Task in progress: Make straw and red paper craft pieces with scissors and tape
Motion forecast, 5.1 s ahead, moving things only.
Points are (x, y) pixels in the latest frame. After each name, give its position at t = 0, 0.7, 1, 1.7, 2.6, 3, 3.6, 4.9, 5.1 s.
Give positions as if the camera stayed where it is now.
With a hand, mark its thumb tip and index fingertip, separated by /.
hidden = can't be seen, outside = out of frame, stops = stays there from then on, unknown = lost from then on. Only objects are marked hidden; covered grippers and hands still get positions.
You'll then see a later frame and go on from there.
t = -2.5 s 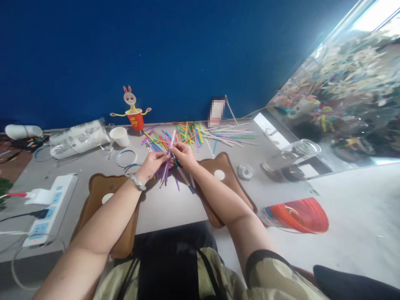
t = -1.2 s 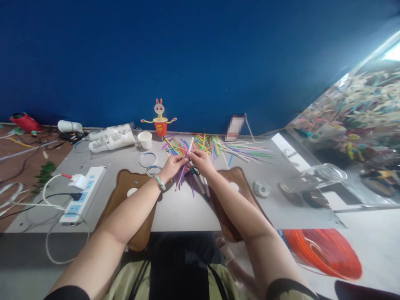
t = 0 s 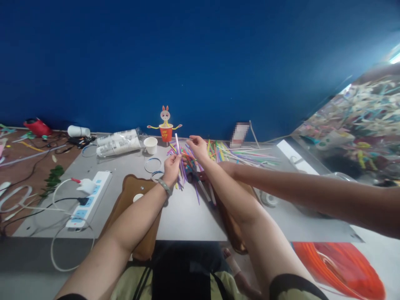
purple and pink straw bundle: (179, 155) (170, 147) (170, 151) (172, 152) (182, 154) (193, 165) (197, 175) (191, 171) (192, 169)
red paper cup rabbit puppet: (166, 133) (169, 130) (179, 131) (185, 133) (169, 135) stops
clear tape roll with white core: (269, 199) (269, 199) (269, 199) (269, 199) (269, 199) (269, 199) (269, 199) (229, 178) (220, 171)
left hand: (183, 153)/(183, 157) (174, 148)/(175, 152) (173, 149)/(175, 153) (174, 149)/(175, 153) (185, 153)/(186, 156) (197, 164)/(197, 166) (202, 173)/(201, 174) (197, 167)/(195, 170) (197, 166)/(195, 169)
right hand: (184, 141)/(187, 139) (165, 137)/(170, 130) (178, 136)/(184, 127) (184, 136)/(190, 126) (182, 136)/(184, 136) (196, 154)/(198, 163) (210, 168)/(209, 166) (237, 173)/(222, 174) (229, 164)/(215, 170)

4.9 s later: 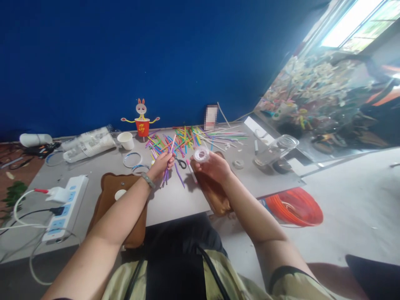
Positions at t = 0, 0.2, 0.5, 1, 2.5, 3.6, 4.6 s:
purple and pink straw bundle: (169, 157) (170, 155) (168, 154) (166, 152) (173, 156) (175, 156) (182, 163)
clear tape roll with white core: (201, 155) (194, 151) (188, 151) (180, 149) (181, 154) (181, 155) (184, 152)
left hand: (175, 153)/(174, 155) (174, 151)/(173, 154) (172, 149)/(172, 153) (176, 152)/(175, 152) (181, 161)/(181, 157) stops
right hand: (208, 150)/(196, 154) (200, 143)/(190, 151) (194, 142)/(184, 151) (175, 157)/(180, 143) (181, 154)/(183, 151) (182, 155)/(184, 150) (184, 157)/(182, 146)

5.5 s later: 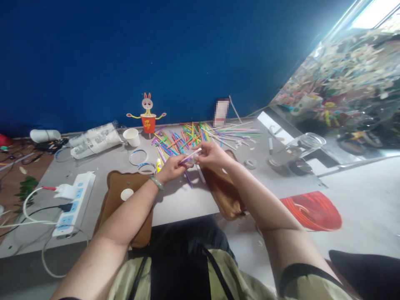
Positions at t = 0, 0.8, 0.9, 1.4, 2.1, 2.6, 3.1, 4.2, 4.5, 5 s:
purple and pink straw bundle: (187, 157) (188, 158) (188, 158) (187, 157) (187, 158) (188, 158) (187, 158) (187, 158) (186, 158) (179, 153)
clear tape roll with white core: (193, 158) (193, 159) (193, 159) (191, 160) (192, 159) (192, 159) (192, 160) (191, 159) (190, 160) (182, 148)
left hand: (191, 165)/(193, 161) (191, 166)/(191, 164) (190, 166)/(191, 165) (190, 164)/(190, 164) (189, 164)/(191, 163) (190, 165)/(191, 163) (190, 166)/(191, 164) (190, 166)/(191, 165) (190, 165)/(192, 163) (185, 156)/(182, 157)

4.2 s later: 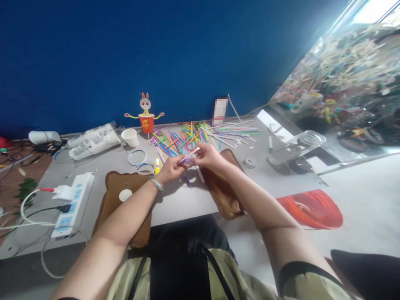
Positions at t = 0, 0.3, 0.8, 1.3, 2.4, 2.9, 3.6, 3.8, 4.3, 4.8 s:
purple and pink straw bundle: (186, 157) (184, 157) (177, 152) (178, 154) (179, 154) (180, 154) (181, 156) (181, 155) (182, 156) (177, 151)
clear tape roll with white core: (189, 159) (188, 160) (180, 148) (179, 149) (181, 150) (182, 149) (183, 151) (182, 151) (181, 152) (180, 148)
left hand: (189, 165)/(190, 164) (188, 165)/(190, 163) (183, 156)/(180, 156) (184, 157)/(181, 157) (182, 159)/(182, 157) (183, 159)/(183, 158) (184, 160)/(183, 159) (183, 160)/(183, 159) (184, 160)/(182, 161) (183, 156)/(181, 156)
right hand: (190, 161)/(192, 154) (190, 159)/(191, 153) (187, 154)/(188, 152) (186, 152)/(186, 155) (186, 153)/(184, 150) (186, 154)/(185, 152) (186, 155)/(186, 151) (184, 155)/(186, 153) (185, 154)/(187, 153) (185, 152)/(186, 147)

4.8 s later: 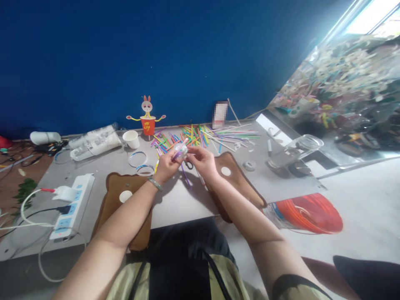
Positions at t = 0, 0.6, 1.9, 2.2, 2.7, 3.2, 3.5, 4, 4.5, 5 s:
clear tape roll with white core: (181, 150) (178, 149) (183, 155) (187, 158) (188, 159) (188, 160) (188, 160) (189, 160) (189, 163) (190, 165)
left hand: (184, 158)/(181, 158) (181, 158)/(179, 158) (182, 162)/(181, 159) (186, 165)/(185, 161) (185, 163)/(183, 161) (182, 161)/(184, 161) (183, 161)/(183, 163) (184, 161)/(184, 162) (186, 163)/(183, 167) (186, 165)/(184, 168)
right hand: (186, 154)/(186, 150) (184, 153)/(184, 156) (187, 157)/(186, 150) (187, 160)/(185, 150) (190, 163)/(187, 153) (188, 162)/(187, 155) (188, 163)/(187, 156) (189, 164)/(187, 154) (188, 168)/(187, 158) (189, 169)/(187, 160)

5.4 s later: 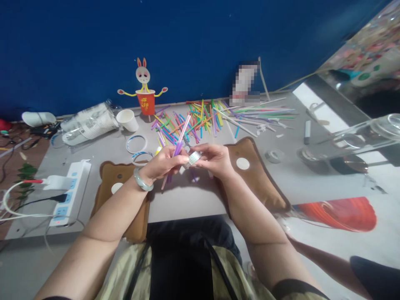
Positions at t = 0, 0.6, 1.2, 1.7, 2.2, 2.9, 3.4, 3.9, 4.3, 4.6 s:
purple and pink straw bundle: (178, 148) (178, 147) (183, 151) (185, 152) (184, 151) (180, 149) (192, 157) (149, 131) (138, 128) (134, 127)
clear tape roll with white core: (194, 157) (194, 156) (193, 155) (192, 156) (191, 154) (182, 138) (183, 139) (167, 124) (153, 124) (150, 122)
left hand: (190, 158)/(185, 162) (190, 157)/(187, 161) (191, 160)/(191, 155) (193, 161)/(191, 157) (189, 159)/(188, 156) (186, 150)/(184, 144) (189, 154)/(187, 144) (166, 128)/(163, 131) (151, 120)/(147, 133) (144, 122)/(143, 134)
right hand: (192, 165)/(191, 150) (193, 164)/(191, 149) (192, 157)/(193, 151) (191, 156)/(193, 153) (192, 153)/(193, 150) (190, 148)/(193, 146) (195, 145)/(195, 149) (195, 143)/(193, 144) (193, 152)/(192, 148) (203, 148)/(200, 140)

